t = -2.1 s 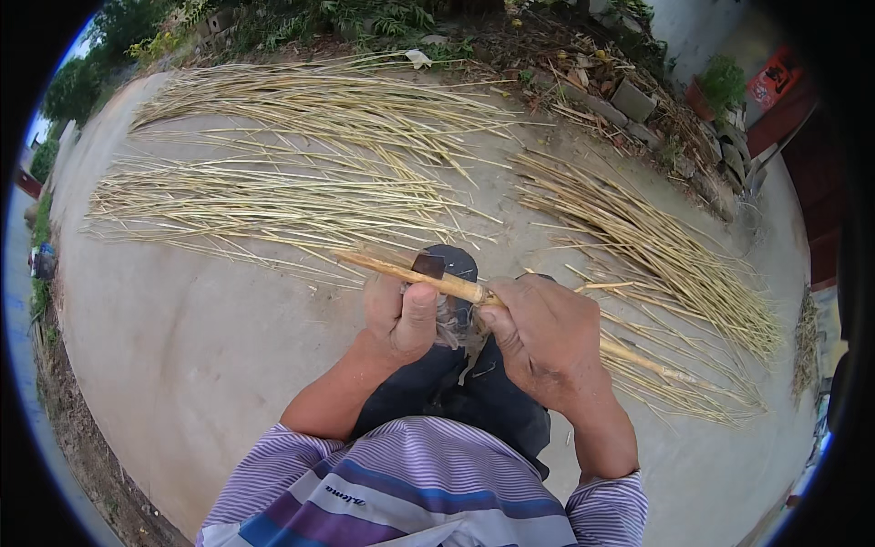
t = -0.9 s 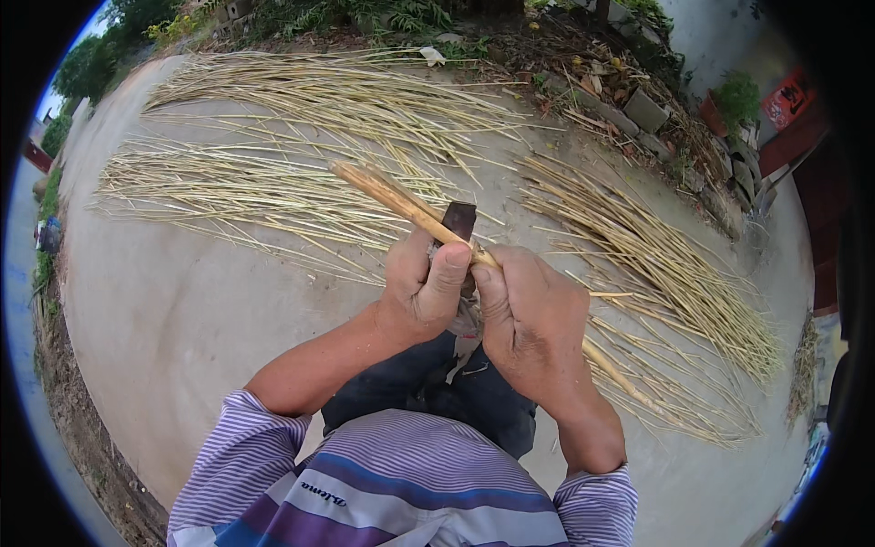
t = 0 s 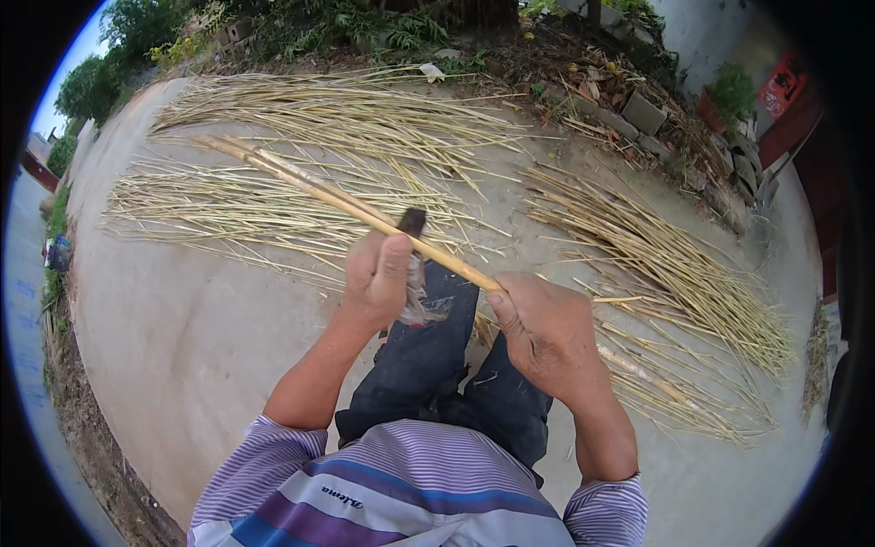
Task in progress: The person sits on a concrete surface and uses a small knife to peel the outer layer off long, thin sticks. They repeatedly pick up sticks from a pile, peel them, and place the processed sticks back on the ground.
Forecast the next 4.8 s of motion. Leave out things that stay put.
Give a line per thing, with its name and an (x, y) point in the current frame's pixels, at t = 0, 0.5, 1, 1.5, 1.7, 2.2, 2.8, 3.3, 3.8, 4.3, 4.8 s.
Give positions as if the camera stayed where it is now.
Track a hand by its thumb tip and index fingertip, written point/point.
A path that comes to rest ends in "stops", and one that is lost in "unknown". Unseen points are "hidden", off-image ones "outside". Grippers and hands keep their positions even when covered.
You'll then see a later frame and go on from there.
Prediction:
small knife with cloth-wrapped handle: (409, 246) (479, 293) (410, 242) (440, 272) (458, 279) (391, 241) (359, 264) (370, 298) (308, 298) (327, 309) (309, 304)
long thin yellow stick: (492, 284) (500, 300) (482, 275) (479, 291) (483, 290) (453, 277) (406, 277) (367, 300) (330, 295) (326, 308) (322, 298)
left hand: (414, 247)/(426, 261) (478, 288)/(459, 294) (407, 235)/(406, 264) (423, 253)/(420, 274) (457, 275)/(449, 291) (395, 240)/(409, 273) (347, 256)/(369, 272) (359, 298)/(374, 301) (294, 293)/(319, 306) (311, 303)/(336, 313) (287, 298)/(313, 308)
right hand: (493, 299)/(500, 286) (487, 310)/(498, 302) (520, 315)/(530, 310) (503, 315)/(516, 312) (496, 313)/(512, 314) (506, 319)/(513, 317) (457, 305)/(471, 308) (372, 311)/(392, 308) (366, 303)/(377, 303) (333, 315)/(347, 311) (340, 304)/(351, 304)

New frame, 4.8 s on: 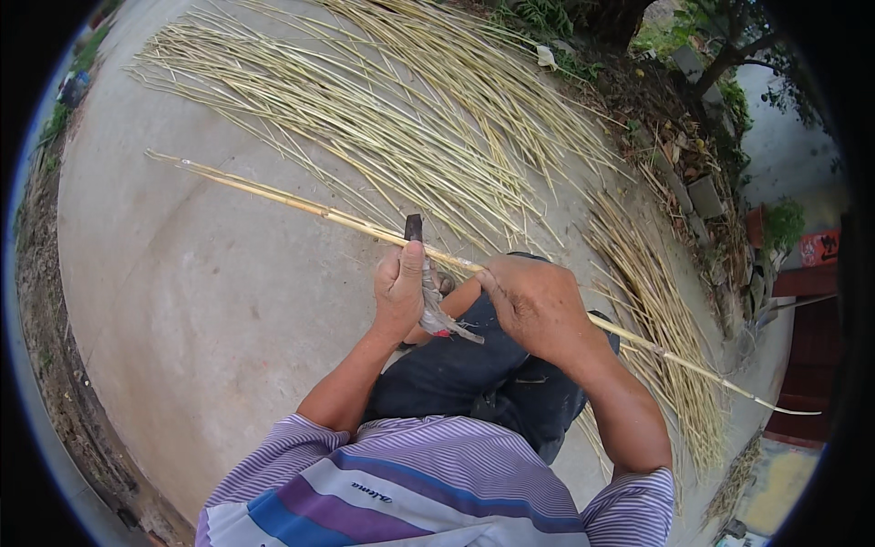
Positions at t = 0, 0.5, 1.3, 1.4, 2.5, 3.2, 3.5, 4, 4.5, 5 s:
small knife with cloth-wrapped handle: (416, 254) (436, 266) (427, 258) (416, 252) (431, 259) (457, 272) (433, 255) (472, 278) (444, 267) (403, 245)
long thin yellow stick: (451, 260) (455, 268) (453, 267) (450, 262) (441, 259) (439, 256) (428, 252) (429, 256) (406, 246) (385, 233)
left hand: (395, 237)/(413, 259) (434, 258)/(444, 273) (417, 246)/(427, 269) (412, 242)/(423, 267) (428, 247)/(437, 269) (454, 258)/(456, 284) (438, 245)/(441, 272) (476, 273)/(464, 283) (439, 255)/(441, 273) (416, 237)/(421, 259)
right hand: (492, 283)/(497, 286) (478, 289)/(487, 293) (489, 288)/(496, 290) (491, 288)/(497, 289) (496, 287)/(505, 292) (494, 297)/(503, 299) (504, 298)/(510, 300) (496, 295)/(499, 299) (492, 289)/(494, 294) (491, 286)/(496, 291)

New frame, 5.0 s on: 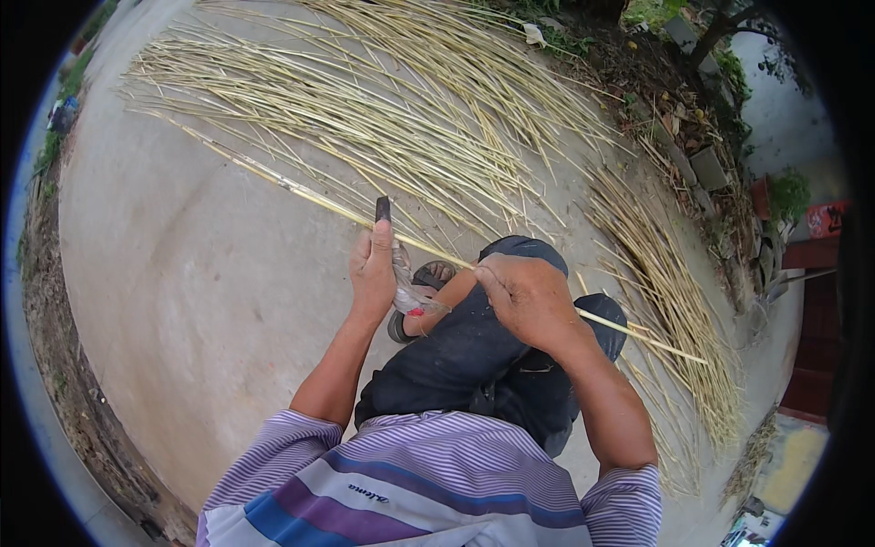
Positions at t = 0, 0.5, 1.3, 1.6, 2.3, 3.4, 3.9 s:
small knife with cloth-wrapped handle: (386, 238) (437, 259) (408, 244) (430, 251) (462, 270) (370, 230) (377, 234)
long thin yellow stick: (376, 226) (380, 229) (356, 220) (351, 217) (354, 220) (331, 194) hidden
left hand: (398, 229)/(407, 251) (429, 244)/(429, 264) (416, 233)/(427, 254) (440, 241)/(445, 263) (467, 251)/(469, 290) (383, 212)/(379, 227) (387, 221)/(382, 233)
right hand: (477, 274)/(483, 280) (470, 272)/(476, 279) (494, 277)/(499, 281) (494, 276)/(498, 281) (507, 278)/(507, 290) (642, 321)/(639, 321) (558, 397)/(554, 400)

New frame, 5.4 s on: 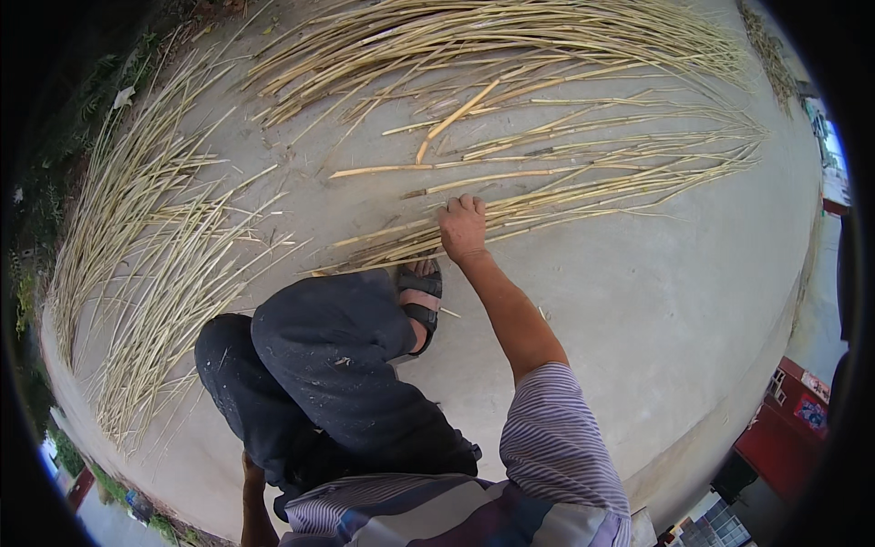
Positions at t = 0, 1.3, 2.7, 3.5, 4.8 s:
long thin yellow stick: (479, 161) (479, 161) (479, 161) (497, 160) outside
small bunch of unpeeled sticks: (506, 217) (498, 196) (500, 174) (456, 480) (456, 480)
right hand: (446, 221)/(445, 218) (448, 218)/(446, 211) (438, 198)/(436, 189) (440, 188)/(434, 176) (267, 444)/(258, 429)

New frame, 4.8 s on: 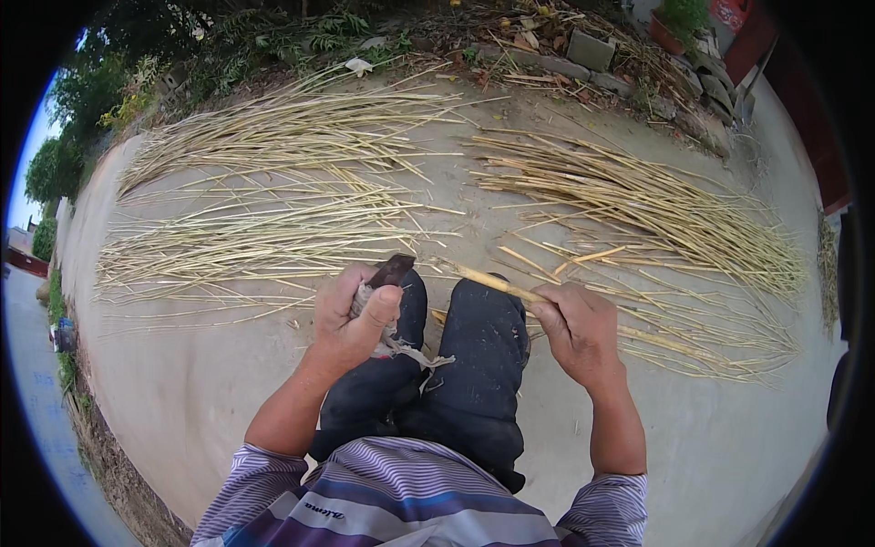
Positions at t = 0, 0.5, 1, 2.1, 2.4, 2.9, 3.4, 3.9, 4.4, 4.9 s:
small knife with cloth-wrapped handle: (387, 282) (366, 288) (380, 305) (369, 322) (358, 315) (326, 308) (340, 314) (266, 293) (334, 339) (346, 359)
long thin yellow stick: (595, 320) (540, 337) (510, 333) (505, 355) (505, 353) (429, 336) (392, 330) (356, 320) (362, 343) (355, 356)
left hand: (391, 291)/(382, 293) (384, 297)/(369, 295) (394, 315)/(381, 297) (345, 328)/(361, 313) (335, 319)/(343, 303) (300, 302)/(323, 301) (332, 317)/(358, 316) (267, 305)/(307, 304) (320, 339)/(344, 336) (343, 362)/(348, 354)
right hand: (533, 307)/(541, 293) (470, 327)/(481, 313) (442, 331)/(452, 319) (408, 348)/(420, 335) (409, 343)/(422, 333) (407, 346)/(418, 337) (394, 346)/(406, 338) (408, 354)/(409, 337) (374, 365)/(377, 355) (352, 376)/(355, 364)

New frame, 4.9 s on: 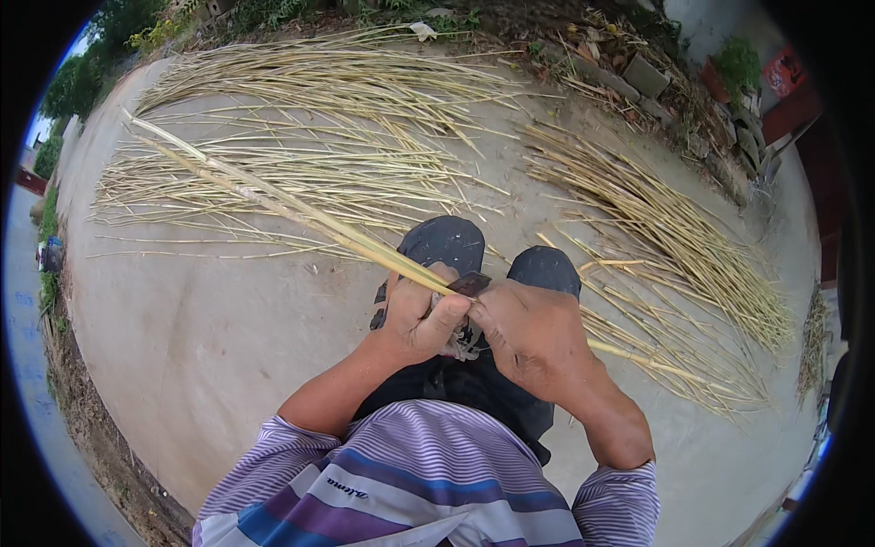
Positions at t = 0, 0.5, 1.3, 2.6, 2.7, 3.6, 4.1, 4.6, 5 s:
small knife with cloth-wrapped handle: (459, 298) (351, 264) (325, 291) (249, 296) (263, 294) (254, 288) (298, 285) (288, 276) (324, 277)
long thin yellow stick: (465, 297) (394, 272) (317, 293) (288, 286) (289, 287) (286, 283) (298, 281) (263, 272) (283, 269)
left hand: (466, 298)/(453, 294) (345, 263)/(365, 269) (316, 290)/(329, 285) (249, 289)/(272, 297) (254, 288)/(277, 297) (247, 279)/(269, 286) (284, 275)/(311, 284) (282, 269)/(306, 282) (312, 264)/(333, 283)
right hand: (477, 314)/(486, 302) (442, 299)/(448, 288) (330, 304)/(336, 297) (314, 291)/(329, 287) (313, 292)/(328, 288) (312, 287)/(326, 292) (318, 300)/(330, 288) (320, 282)/(336, 284) (329, 277)/(341, 279)

